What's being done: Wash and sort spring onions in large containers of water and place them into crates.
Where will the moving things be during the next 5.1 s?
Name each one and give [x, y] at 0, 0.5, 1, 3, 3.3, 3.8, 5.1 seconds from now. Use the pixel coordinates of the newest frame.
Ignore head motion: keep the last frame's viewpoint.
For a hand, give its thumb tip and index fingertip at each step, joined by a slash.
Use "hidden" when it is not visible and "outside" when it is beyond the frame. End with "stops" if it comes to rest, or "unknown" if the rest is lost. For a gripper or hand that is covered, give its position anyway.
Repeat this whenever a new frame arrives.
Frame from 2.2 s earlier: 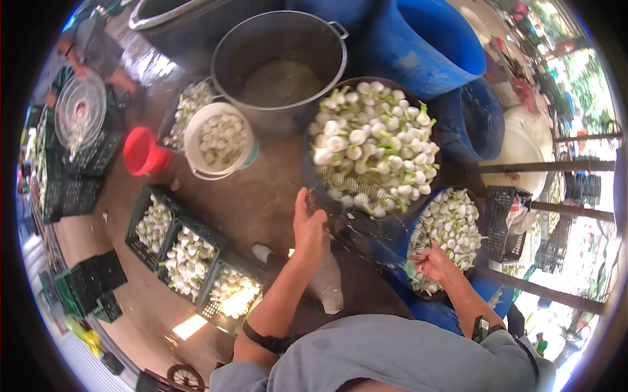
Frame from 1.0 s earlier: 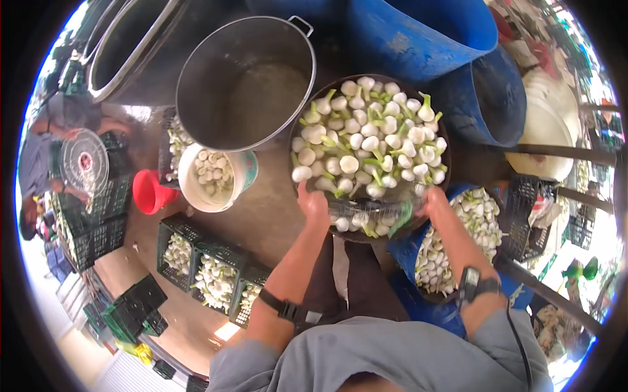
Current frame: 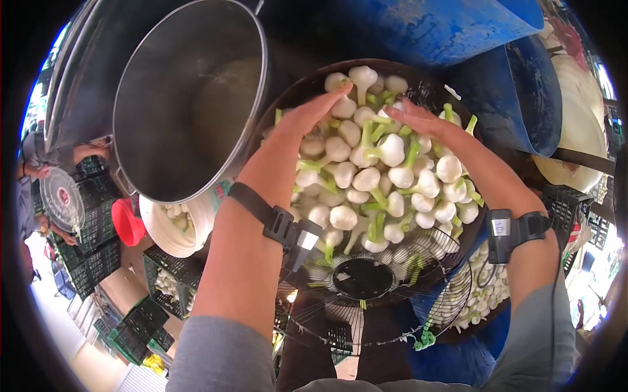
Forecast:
heap of white spring onions: [361, 157] [358, 186] [354, 259] hidden hidden [369, 254] [365, 233]
left hand: [356, 87]/[337, 98] [333, 114]/[332, 120] [366, 250]/[355, 211] [237, 358]/[234, 353] [273, 341]/[270, 336] [283, 306]/[272, 289] [353, 164]/[331, 163]
right hand: [385, 114]/[400, 105] [370, 122]/[365, 120] [366, 258]/[371, 219] [548, 228]/[540, 220] [500, 217]/[486, 215] [475, 219]/[474, 202] [374, 130]/[379, 130]

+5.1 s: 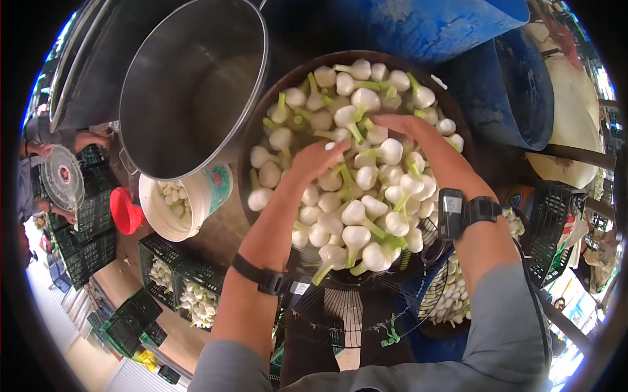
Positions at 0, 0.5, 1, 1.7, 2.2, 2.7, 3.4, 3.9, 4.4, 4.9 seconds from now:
round wire fan guard: [351, 263] [351, 263] [351, 263] [370, 247] [372, 254] [311, 305] [187, 335] [171, 292] [191, 325] [290, 297]
heap of white spring onions: [358, 216] [362, 228] [361, 252] [380, 226] [387, 222] [319, 250] [178, 309] [160, 269] stops
left hand: [348, 149]/[328, 151] [357, 197]/[344, 182] [355, 297]/[349, 273] [285, 244]/[292, 241] [294, 263]/[293, 246] [235, 310]/[228, 294] [184, 366]/[177, 359] [157, 315]/[160, 313] [179, 356]/[175, 351] [204, 384]/[162, 345]
right hand: [368, 120]/[374, 123] [366, 182]/[365, 169] [383, 287]/[387, 257] [428, 211]/[423, 216] [451, 254]/[452, 247] [439, 280]/[436, 264] [174, 284]/[176, 282] [163, 261]/[169, 263] [204, 290]/[202, 275] [363, 338]/[387, 308]

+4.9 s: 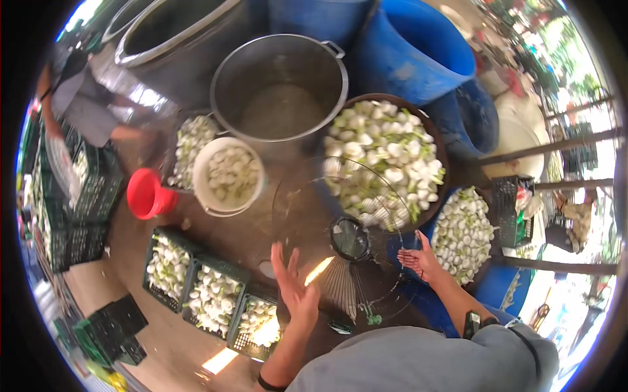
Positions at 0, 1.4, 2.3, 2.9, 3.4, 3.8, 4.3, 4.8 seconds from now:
round wire fan guard: [349, 238] [394, 197] [377, 211] [377, 205] [376, 210] [374, 207] [376, 207] [380, 209]
heap of white spring onions: hidden hidden hidden hidden [370, 206] [365, 205] [374, 204] [383, 195]
left hand: [319, 281]/[271, 249] [357, 182]/[353, 173] [329, 189]/[327, 181] [327, 188]/[326, 176] [330, 186]/[326, 174] [327, 183]/[322, 173] [334, 191]/[326, 182] [340, 182]/[336, 180]
right hand: [410, 251]/[419, 231] [434, 214]/[431, 215] [420, 211]/[417, 213] [414, 197]/[413, 196] [415, 196]/[416, 195] [414, 193]/[413, 193] [420, 197]/[419, 197] [426, 195]/[424, 194]

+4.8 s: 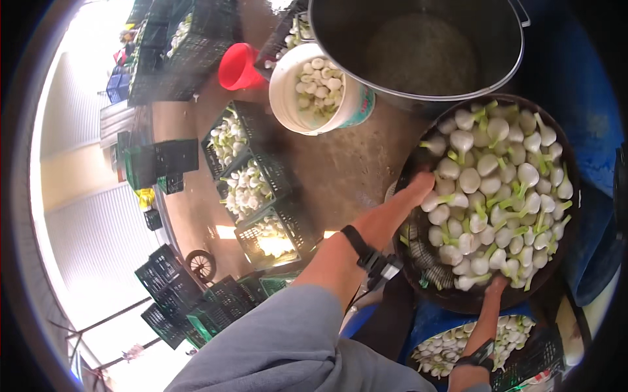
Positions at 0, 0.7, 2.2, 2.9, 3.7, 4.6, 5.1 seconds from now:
round wire fan guard: [451, 240] [439, 269] [273, 294] [269, 291] [410, 281] [468, 256] [445, 243]
heap of white spring onions: [473, 223] [460, 235] [292, 267] [273, 236] stops
left hand: [435, 176]/[436, 169] [388, 225]/[398, 207] [241, 308]/[238, 296] [233, 287]/[234, 290] [331, 284]/[331, 234] [432, 188]/[428, 168] [435, 174]/[430, 158]
right hand: [504, 270]/[504, 266] [496, 297]/[493, 294] [319, 262]/[323, 261] [313, 274]/[318, 260] [438, 350]/[457, 335] [482, 276]/[479, 273] [493, 275]/[501, 279]

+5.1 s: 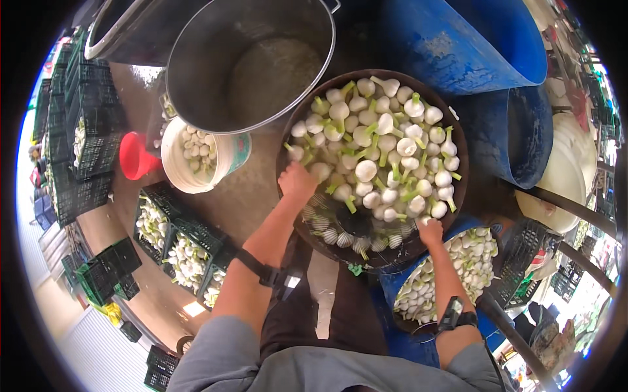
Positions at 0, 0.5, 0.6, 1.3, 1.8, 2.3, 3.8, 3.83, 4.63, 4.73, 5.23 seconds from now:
round wire fan guard: [355, 218] [359, 222] [350, 223] [349, 213] [364, 217] [383, 234] [174, 267] [174, 268] [190, 287] [195, 295] [223, 295]
small heap of white spring onions: hidden hidden hidden [378, 190] [392, 187] [410, 194] [158, 223] stops
single spring onion bulb: hidden hidden hidden hidden hidden hidden [128, 207] [128, 207] [128, 207] [128, 207] [175, 205]
left hand: [312, 171]/[302, 161] [309, 170]/[306, 168] [304, 177]/[301, 173] [310, 171]/[304, 171] [308, 170]/[306, 174] [318, 199]/[317, 195] [147, 283]/[151, 281] [149, 287]/[153, 283] [204, 327]/[208, 318] [210, 329]/[216, 323] [232, 324]/[236, 320]
right hand: [419, 218]/[431, 216] [410, 225]/[405, 233] [411, 227]/[406, 234] [413, 213]/[410, 216] [431, 215]/[426, 218] [467, 239]/[464, 231] [189, 223]/[192, 216] [191, 225]/[194, 217] [182, 200]/[183, 196] [193, 201]/[190, 194] [208, 187]/[202, 186]

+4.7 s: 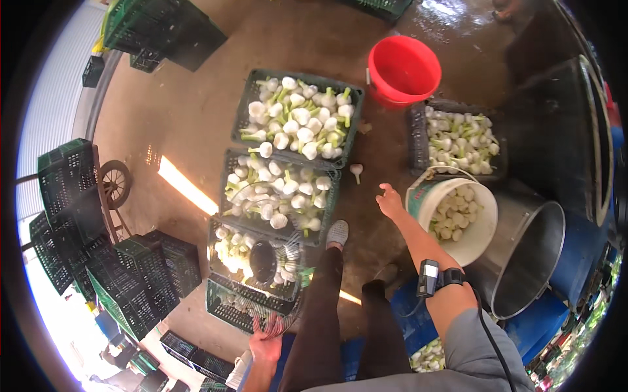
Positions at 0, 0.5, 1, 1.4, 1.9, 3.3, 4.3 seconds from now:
round wire fan guard: [262, 262] [262, 264] [269, 262] [271, 263] [286, 271] [322, 302] [333, 309]
single spring onion bulb: [356, 171] [371, 171] hidden hidden hidden hidden hidden
left hand: [264, 333]/[257, 314] [267, 323]/[259, 309] [280, 319]/[277, 308] [281, 321]/[278, 311] [307, 330]/[306, 317] [356, 341]/[352, 333] [367, 346]/[364, 338]
right hand: [377, 199]/[381, 187] [367, 175]/[364, 164] [306, 161]/[315, 134] [272, 142]/[266, 126] [288, 148]/[275, 144] [235, 177]/[236, 179] [303, 223]/[295, 222]

